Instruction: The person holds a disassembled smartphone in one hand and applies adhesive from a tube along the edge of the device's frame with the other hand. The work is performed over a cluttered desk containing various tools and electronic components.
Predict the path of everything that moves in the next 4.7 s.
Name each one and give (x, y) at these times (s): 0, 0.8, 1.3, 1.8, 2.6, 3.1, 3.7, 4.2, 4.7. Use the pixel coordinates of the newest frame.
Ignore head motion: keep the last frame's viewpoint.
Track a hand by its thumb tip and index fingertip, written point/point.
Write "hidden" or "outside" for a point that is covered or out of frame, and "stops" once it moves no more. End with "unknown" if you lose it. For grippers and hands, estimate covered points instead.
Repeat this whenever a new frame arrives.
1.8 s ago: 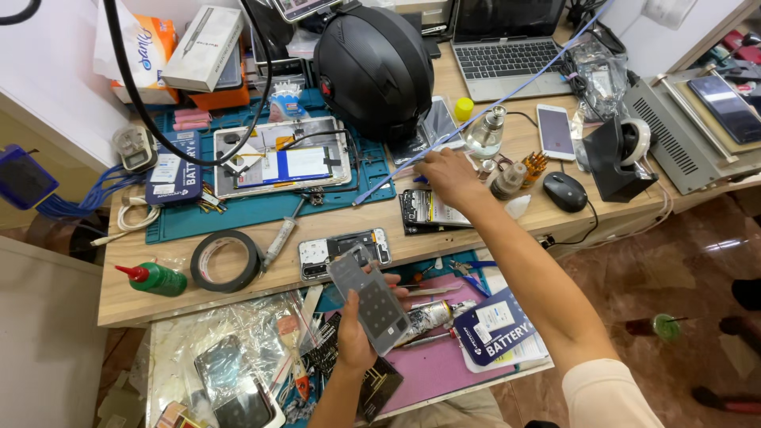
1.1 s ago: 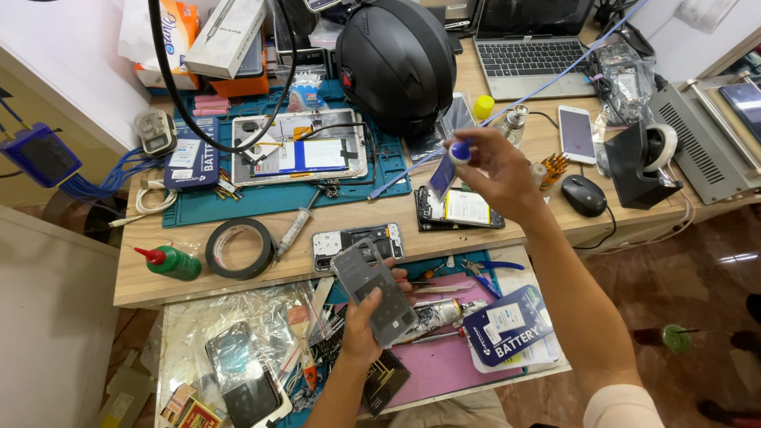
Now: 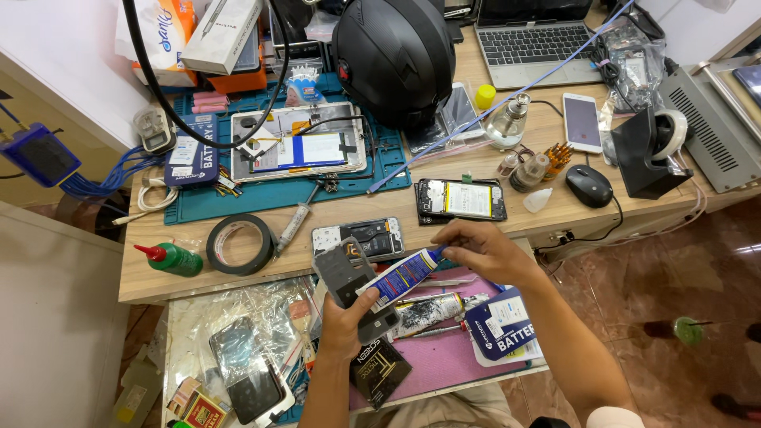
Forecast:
gray phone back cover: (353, 285) (329, 292) (316, 293) (353, 286) (417, 334) stops
blue and white adhesive tube: (401, 278) (374, 273) (353, 264) (385, 283) (486, 299) (465, 309) (459, 308) stops
small blue tube cap: (439, 253) (410, 243) (409, 199) (402, 208) stops
left hand: (376, 296)/(371, 275) (351, 292)/(341, 270) (334, 288)/(326, 269) (381, 300)/(366, 277) (400, 306)/(413, 280) (407, 305)/(431, 279) (405, 304)/(430, 277) stops
right hand: (446, 259)/(436, 250) (406, 242)/(416, 252) (404, 210)/(403, 208) (408, 267)/(379, 255) (469, 304)/(435, 312) (448, 304)/(435, 289) stops

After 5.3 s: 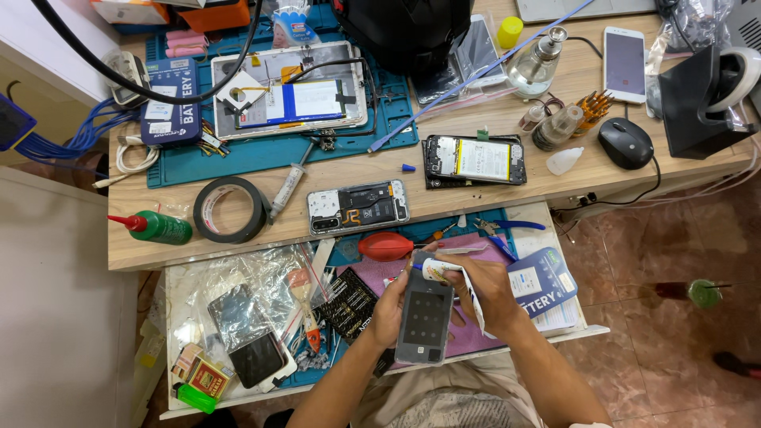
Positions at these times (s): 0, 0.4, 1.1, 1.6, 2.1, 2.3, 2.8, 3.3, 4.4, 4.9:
gray phone back cover: (426, 308) (426, 310) (425, 310) (425, 310) (424, 311) (425, 311) (421, 299) (416, 269) (426, 307) (427, 307)
blue and white adhesive tube: (461, 284) (463, 282) (462, 282) (462, 283) (463, 283) (462, 284) (499, 265) (488, 270) (458, 282) (457, 285)
left hand: (375, 254)/(395, 239) (406, 254)/(432, 236) (407, 276)/(436, 257) (407, 274)/(441, 260) (406, 277)/(435, 258) (406, 277)/(432, 257) (401, 277)/(424, 245) (451, 292)/(389, 254) (402, 277)/(447, 285) (402, 278)/(450, 287)
right hand: (452, 276)/(438, 265) (456, 275)/(441, 263) (456, 273)/(442, 263) (455, 276)/(440, 265) (454, 274)/(439, 263) (452, 274)/(436, 264) (489, 254)/(475, 296) (488, 266)/(476, 283) (450, 278)/(438, 262) (447, 279)/(437, 264)

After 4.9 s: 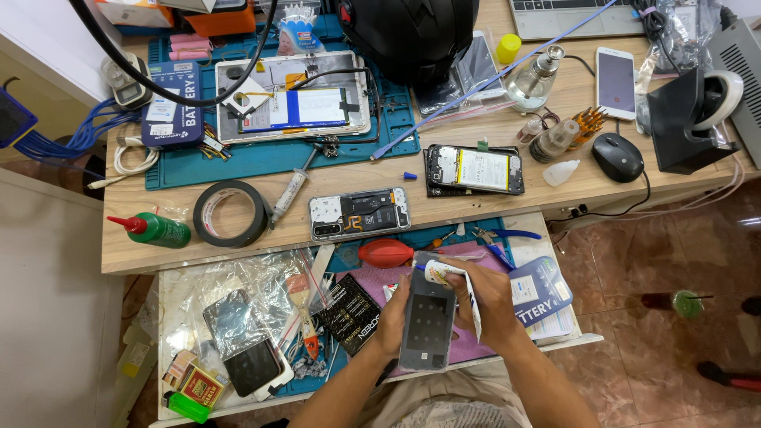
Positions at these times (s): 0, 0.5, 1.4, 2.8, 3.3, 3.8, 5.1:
left hand: (404, 283)/(451, 293) (401, 284)/(439, 281) (400, 282)/(446, 289) (399, 280)/(447, 292) (403, 289)/(444, 285) stops
right hand: (453, 283)/(442, 268) (453, 290)/(444, 273) (451, 293)/(442, 277) (450, 288)/(441, 275) (449, 283)/(436, 278) (447, 283)/(435, 280) (440, 287)/(431, 289)

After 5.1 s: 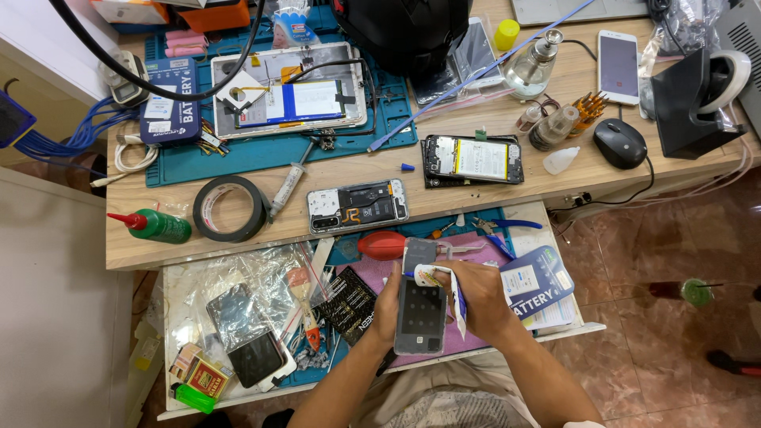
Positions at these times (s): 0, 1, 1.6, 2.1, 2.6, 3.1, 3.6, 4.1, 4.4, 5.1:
blue and white adhesive tube: (451, 289) (449, 293) (449, 286) (445, 300) (444, 297) (443, 290) (440, 299) stops
left hand: (402, 272)/(444, 272) (404, 270)/(442, 272) (403, 271)/(441, 274) (402, 268)/(433, 271) (399, 261)/(435, 265) (403, 263)/(437, 263) (397, 258)/(435, 263) (394, 261)/(433, 254) (395, 264)/(436, 255) (389, 261)/(435, 261)
right hand: (437, 277)/(428, 278) (435, 280)/(426, 281) (435, 274)/(430, 276) (429, 286)/(423, 287) (429, 284)/(424, 286) (431, 278)/(427, 282) (426, 286)/(423, 289) stops

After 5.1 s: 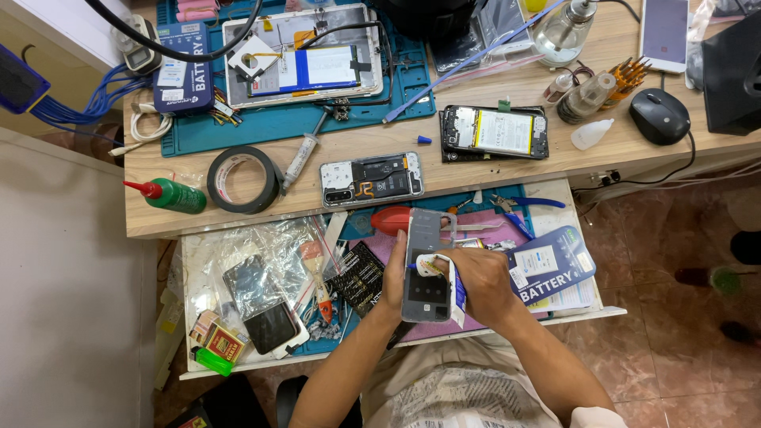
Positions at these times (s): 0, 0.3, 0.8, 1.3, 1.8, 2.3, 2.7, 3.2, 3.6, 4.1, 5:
gray phone back cover: (428, 266) (427, 264) (427, 265) (417, 255) (386, 230) stops
blue and white adhesive tube: (452, 279) (451, 286) (449, 288) (462, 288) (437, 292) (428, 287) (428, 289) (427, 290) (426, 288) (425, 289) (429, 295)
left hand: (403, 237)/(450, 238) (402, 234)/(455, 239) (399, 233)/(454, 241) (377, 231)/(431, 217) (346, 231)/(390, 201) (347, 231)/(393, 203) (343, 232)/(392, 204) (337, 234)/(393, 204) stops
right hand: (436, 264)/(432, 267) (433, 272)/(432, 275) (432, 273)/(432, 276) (444, 276)/(434, 283) (414, 286)/(407, 265) (415, 279)/(408, 265) (415, 280)/(409, 270) (414, 278)/(407, 271) (411, 276)/(408, 271) (410, 275)/(409, 273) (415, 282)/(414, 281)

